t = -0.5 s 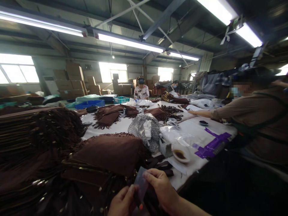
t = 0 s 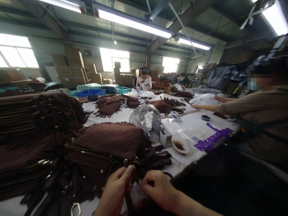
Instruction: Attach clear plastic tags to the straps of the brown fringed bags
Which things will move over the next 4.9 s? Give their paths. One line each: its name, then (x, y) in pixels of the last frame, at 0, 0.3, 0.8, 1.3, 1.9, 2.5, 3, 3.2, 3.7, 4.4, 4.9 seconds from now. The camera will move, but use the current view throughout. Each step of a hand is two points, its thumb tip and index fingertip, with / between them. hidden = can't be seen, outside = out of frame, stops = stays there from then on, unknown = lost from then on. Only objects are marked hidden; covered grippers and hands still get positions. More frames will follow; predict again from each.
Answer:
clear plastic sleeve: (140, 193) (143, 196) (142, 194) (141, 195) (140, 197) (140, 195) (130, 188) (126, 184) (124, 173) (119, 174) (120, 177)
brown bag strap with metal clasp: (133, 179) (131, 181) (132, 181) (131, 182) (132, 181) (133, 181) (127, 187) (125, 185) (124, 181) (121, 186) (123, 188)
left hand: (132, 167)/(134, 172) (132, 168)/(128, 181) (133, 168)/(131, 179) (131, 169)/(128, 181) (133, 168)/(132, 179) (134, 169)/(132, 181) (126, 178)/(129, 178) (122, 178)/(124, 179) (126, 167)/(126, 170) (122, 172)/(127, 172) (122, 177)/(126, 172)
right hand: (142, 186)/(142, 189) (144, 191)/(144, 192) (143, 191)/(142, 192) (143, 192)/(142, 193) (142, 194)/(140, 196) (142, 189)/(140, 192) (129, 173)/(129, 179) (128, 171)/(128, 177) (126, 175)/(128, 183) (124, 173)/(124, 173) (123, 173)/(125, 173)

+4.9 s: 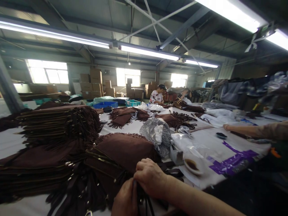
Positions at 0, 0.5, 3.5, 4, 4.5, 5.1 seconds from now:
brown bag strap with metal clasp: (137, 197) (138, 197) hidden (139, 200) (136, 201) (139, 206)
right hand: (138, 182)/(139, 182) (138, 183)/(139, 182) (182, 152)/(183, 154) (143, 186)/(143, 195) (137, 182)/(138, 189) (142, 188)/(139, 195)

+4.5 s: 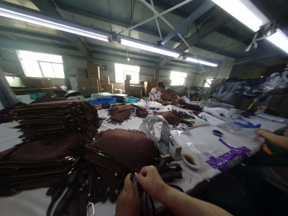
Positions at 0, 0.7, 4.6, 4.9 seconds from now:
clear plastic sleeve: (134, 180) (136, 183) hidden (134, 189)
clear plastic sleeve: hidden hidden (172, 163) (159, 193)
left hand: (134, 181)/(132, 175) (140, 179)/(140, 186) unknown
right hand: (138, 175)/(138, 181) (142, 181)/(139, 188) (169, 175)/(169, 177) (161, 187)/(163, 191)

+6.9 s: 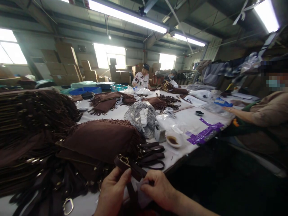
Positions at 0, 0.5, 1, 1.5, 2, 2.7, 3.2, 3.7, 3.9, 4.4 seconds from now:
clear plastic sleeve: (144, 194) (144, 196) (145, 190) (148, 188) (147, 190) (145, 192) (146, 195) (149, 196) (148, 197) (146, 195)
brown bag strap with metal clasp: (128, 169) (128, 171) (132, 178) (127, 169) (127, 169) (127, 169) (126, 170) (125, 177) (125, 178) (128, 177)
left hand: (130, 169)/(130, 165) (130, 172)/(131, 168) (139, 179)/(139, 173) (127, 166)/(127, 163) (127, 168)/(127, 164) (127, 168)/(127, 165) (127, 171)/(126, 167) (126, 178)/(124, 172) (126, 180)/(124, 174) (132, 178)/(130, 172)
right hand: (145, 187)/(144, 190) (145, 186)/(144, 188) (142, 180)/(140, 177) (146, 180)/(148, 184) (145, 182)/(145, 185) (144, 188)/(145, 191) (144, 186)/(144, 191) (143, 185)/(141, 187) (142, 186)/(140, 187) (140, 188)/(136, 183)

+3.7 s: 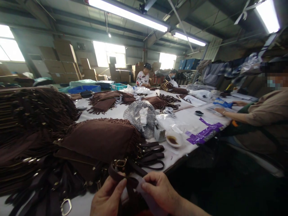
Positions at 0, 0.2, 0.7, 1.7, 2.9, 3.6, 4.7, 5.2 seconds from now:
clear plastic sleeve: (148, 197) (148, 198) (146, 196) (144, 188) (133, 176) (130, 174) (126, 170) (125, 175)
brown bag strap with metal clasp: (125, 177) (125, 178) (128, 177) (131, 180) (127, 180) (126, 180) (123, 174) (123, 177)
left hand: (125, 178)/(123, 172) (125, 181)/(124, 175) (132, 178)/(130, 172) (134, 172)/(134, 175) unknown
right hand: (143, 185)/(141, 188) (142, 187)/(140, 188) (140, 189)/(136, 183) (135, 174)/(134, 162) (134, 170)/(136, 184) (129, 171)/(133, 183) (129, 161)/(125, 169) (120, 165)/(121, 169)

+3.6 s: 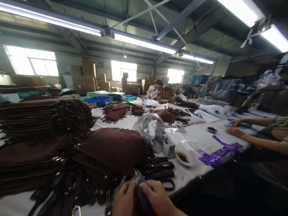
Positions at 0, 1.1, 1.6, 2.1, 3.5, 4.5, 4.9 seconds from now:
clear plastic sleeve: (141, 187) (138, 182) (136, 187) (136, 185) (136, 179) (134, 192) (134, 184)
brown bag strap with metal clasp: (136, 192) (135, 185) (133, 189) (133, 188) (136, 192) (135, 202) (135, 197)
left hand: (136, 179)/(137, 182) (132, 176)/(132, 178) (129, 178)/(130, 179) (131, 179)/(129, 178) (137, 180)/(138, 183) (138, 190)/(140, 192) (137, 185)/(139, 195)
right hand: (140, 182)/(143, 197) (141, 172)/(136, 180) (132, 175)/(132, 180) (136, 169)/(136, 173) (138, 189)/(138, 197) (133, 183)/(134, 183) (139, 166)/(138, 170)

